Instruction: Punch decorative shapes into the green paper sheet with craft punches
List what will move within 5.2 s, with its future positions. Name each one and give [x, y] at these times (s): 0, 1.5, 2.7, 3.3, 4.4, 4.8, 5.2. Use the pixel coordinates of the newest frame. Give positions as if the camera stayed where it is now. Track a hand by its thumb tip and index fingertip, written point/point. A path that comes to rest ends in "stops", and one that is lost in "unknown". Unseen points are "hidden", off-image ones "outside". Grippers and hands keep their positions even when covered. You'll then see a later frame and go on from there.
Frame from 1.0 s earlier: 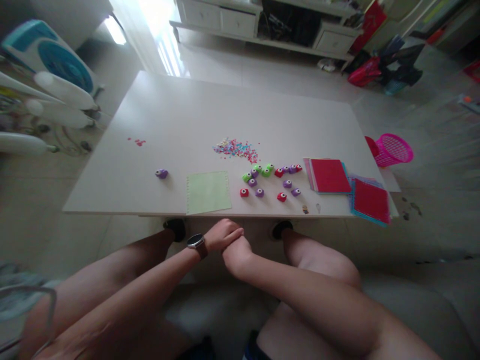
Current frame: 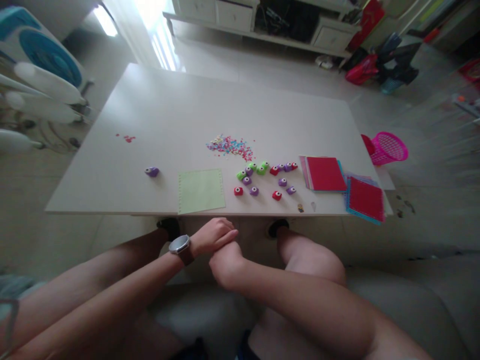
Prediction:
red craft punch: [238, 191] [236, 187] [229, 183] stops
purple craft punch: [253, 192] hidden [252, 195] [249, 196] [248, 196] [243, 196] [236, 197]
left hand: [237, 232]/[225, 244] [251, 229]/[230, 236] [240, 245]/[244, 240] [245, 233]/[241, 216] [234, 238]/[240, 210] [247, 251]/[248, 233] [230, 224]/[234, 226]
right hand: [219, 270]/[216, 267] [240, 193]/[237, 193] [255, 195]/[255, 194] [251, 198]/[251, 196] [250, 198]/[249, 196] [245, 197]/[244, 195] [238, 198]/[238, 195]

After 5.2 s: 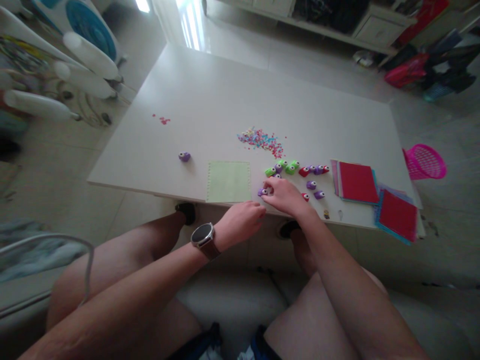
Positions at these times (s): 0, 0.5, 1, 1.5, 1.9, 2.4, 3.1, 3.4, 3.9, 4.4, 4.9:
purple craft punch: [263, 193] [261, 192] [257, 192] [257, 192] [256, 192] [255, 195] [251, 197] [250, 197] [252, 199] [256, 192] [266, 193]
left hand: [256, 220]/[260, 222] [234, 204]/[243, 204] [238, 203]/[242, 207] [239, 203]/[242, 207] [239, 204]/[243, 206] [240, 206]/[246, 205] [238, 208]/[248, 206] [235, 206]/[248, 203] [234, 205]/[256, 198] [232, 203]/[248, 195] [232, 203]/[244, 198]
right hand: [265, 195]/[264, 192] [263, 195]/[262, 194] [261, 195]/[261, 194] [261, 195]/[260, 193] [260, 196]/[259, 194] [257, 194]/[257, 195] [255, 196]/[255, 196] [255, 196]/[254, 196] [255, 195]/[255, 194] [263, 194]/[264, 190] [273, 193]/[267, 189]

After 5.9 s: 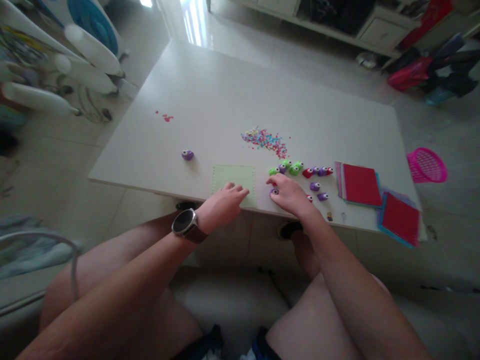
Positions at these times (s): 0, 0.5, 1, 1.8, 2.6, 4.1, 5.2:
red craft punch: [275, 179] [276, 180] [270, 185] stops
purple craft punch: hidden hidden hidden [283, 178] [283, 177] [266, 199] [261, 202]
left hand: [236, 204]/[246, 199] [237, 204]/[247, 199] [235, 205]/[246, 201] [234, 205]/[245, 201] [238, 203]/[240, 207] stops
right hand: [275, 192]/[266, 185] [281, 185]/[279, 179] [275, 190]/[270, 186] [288, 181]/[283, 175] [282, 181]/[281, 181] [263, 199]/[262, 200] [261, 199]/[259, 202]

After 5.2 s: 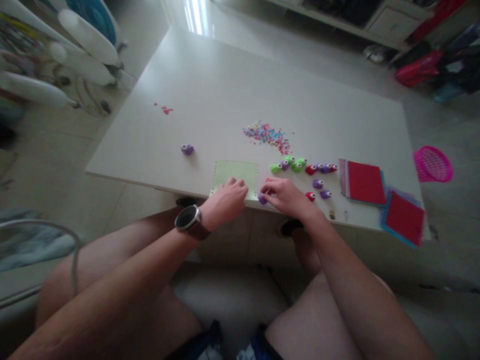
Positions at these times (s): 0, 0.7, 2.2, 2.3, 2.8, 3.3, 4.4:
purple craft punch: [263, 199] [259, 199] [258, 196] [260, 194] [267, 187] stops
right hand: [262, 196]/[261, 199] [259, 197]/[259, 199] [257, 195]/[263, 195] [259, 192]/[266, 194] [268, 189]/[266, 188] [266, 195]/[260, 188] [270, 192]/[262, 191]

